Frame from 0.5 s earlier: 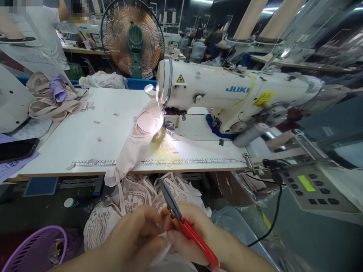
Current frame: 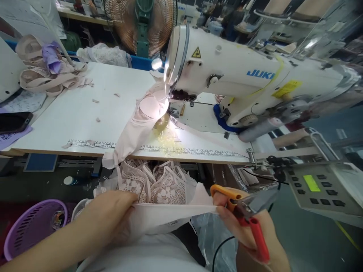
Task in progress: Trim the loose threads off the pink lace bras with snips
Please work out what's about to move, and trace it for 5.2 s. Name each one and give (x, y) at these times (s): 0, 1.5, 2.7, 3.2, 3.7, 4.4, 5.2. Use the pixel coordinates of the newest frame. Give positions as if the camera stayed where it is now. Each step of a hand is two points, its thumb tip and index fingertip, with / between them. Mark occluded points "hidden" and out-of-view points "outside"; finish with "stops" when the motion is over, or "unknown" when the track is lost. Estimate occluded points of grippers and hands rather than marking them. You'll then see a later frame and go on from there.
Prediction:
red and orange handled scissors: (244, 214) (157, 205) (163, 196) (164, 196) (169, 193) (180, 189) (162, 168)
pink lace bra: (167, 219) (142, 217) (132, 208) (136, 209) (134, 208) (149, 210) (140, 205)
right hand: (215, 204)/(218, 213) (164, 209)/(171, 205) (166, 204)/(174, 200) (166, 204)/(176, 200) (165, 201)/(175, 200) (168, 191)/(169, 189) (144, 178)/(146, 173)

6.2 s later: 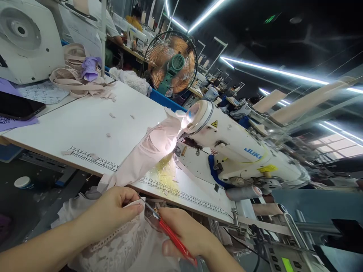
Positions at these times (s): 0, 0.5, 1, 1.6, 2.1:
left hand: (144, 205)/(132, 213) (146, 204)/(138, 210) (144, 205)/(134, 212) (135, 212)/(130, 219) (135, 213)/(128, 224)
right hand: (154, 252)/(169, 230) (156, 247)/(171, 231) (152, 236)/(171, 232) (152, 239)/(173, 223) (155, 237)/(174, 227)

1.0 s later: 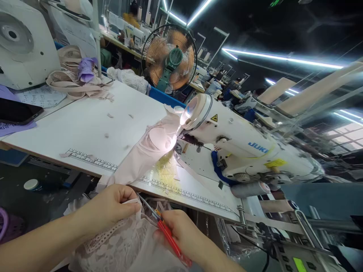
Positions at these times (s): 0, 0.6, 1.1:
pink lace bra: (125, 243) (127, 251) (126, 250)
left hand: (142, 206)/(131, 213) (131, 213)/(127, 221) (132, 214)/(125, 226)
right hand: (152, 237)/(171, 233) (150, 240)/(172, 223) (154, 237)/(174, 227)

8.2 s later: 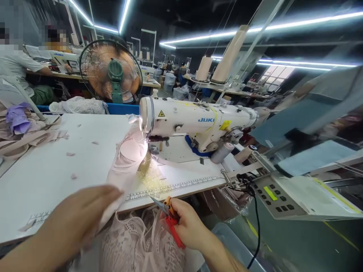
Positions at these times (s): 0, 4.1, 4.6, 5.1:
red and orange handled scissors: (169, 215) outside (169, 219) (131, 219)
pink lace bra: (126, 162) outside (166, 249) (145, 259)
right hand: (165, 223)/(172, 220) outside (172, 227)/(177, 218) (141, 223)/(147, 214)

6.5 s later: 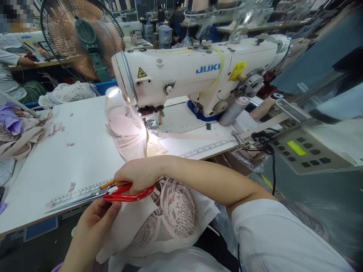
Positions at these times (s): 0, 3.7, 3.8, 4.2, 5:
red and orange handled scissors: (109, 193) (154, 216) (157, 216) (164, 214) (181, 219)
pink lace bra: (153, 219) (138, 251) (137, 251) (132, 249) (140, 250)
left hand: (121, 199)/(120, 196) (116, 229)/(121, 236) (109, 228)/(118, 229) (107, 214)/(114, 210) (121, 214)/(123, 218)
right hand: (129, 194)/(129, 188) (152, 228)/(158, 219) (153, 228)/(162, 217) (159, 225)/(167, 218) (174, 228)/(179, 223)

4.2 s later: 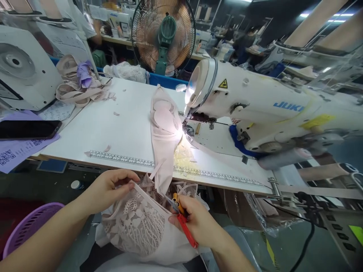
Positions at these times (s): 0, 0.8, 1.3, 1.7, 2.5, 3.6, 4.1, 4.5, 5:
red and orange handled scissors: (180, 214) (194, 228) (205, 194) (191, 180) (191, 190) (188, 207) (186, 207) stops
pink lace bra: (145, 225) (153, 231) (174, 229) (165, 224) (156, 231) (157, 226) stops
left hand: (135, 184)/(138, 184) (150, 191)/(148, 196) (170, 190)/(177, 172) (164, 194)/(168, 183) (162, 192)/(166, 189) (169, 192)/(159, 198) stops
right hand: (172, 220)/(181, 218) (184, 231)/(192, 230) (185, 198)/(185, 191) (173, 187)/(179, 184) (171, 192)/(177, 188) (183, 229)/(196, 212) (179, 227)/(197, 216) (180, 226)/(195, 216) (180, 227)/(196, 219)

